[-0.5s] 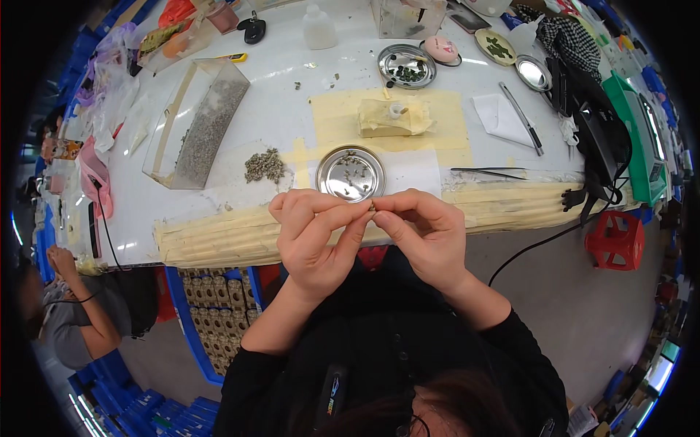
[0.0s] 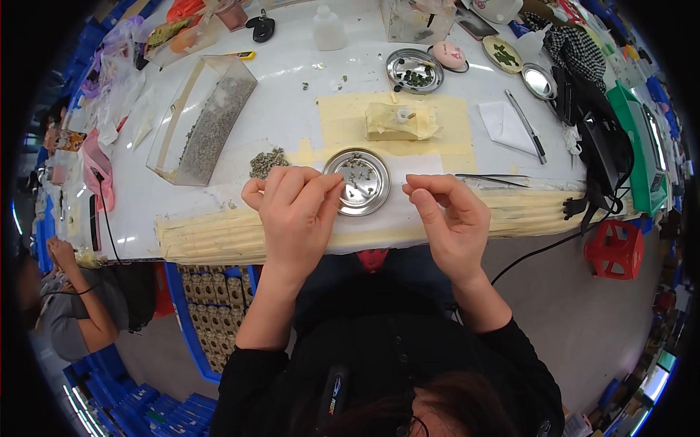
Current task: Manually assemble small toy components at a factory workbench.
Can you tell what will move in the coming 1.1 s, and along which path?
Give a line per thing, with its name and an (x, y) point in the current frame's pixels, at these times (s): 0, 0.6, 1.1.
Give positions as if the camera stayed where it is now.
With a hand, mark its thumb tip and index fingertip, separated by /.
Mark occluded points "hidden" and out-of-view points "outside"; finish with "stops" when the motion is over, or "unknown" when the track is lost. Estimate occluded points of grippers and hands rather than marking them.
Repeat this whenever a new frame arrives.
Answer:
tiny metal toy component: (343, 179) (319, 174) (203, 150)
left hand: (338, 187)/(338, 180) (312, 184)/(311, 176) (198, 161)/(192, 151)
right hand: (413, 194)/(410, 180) (419, 192)/(413, 182) (468, 185)/(466, 176)

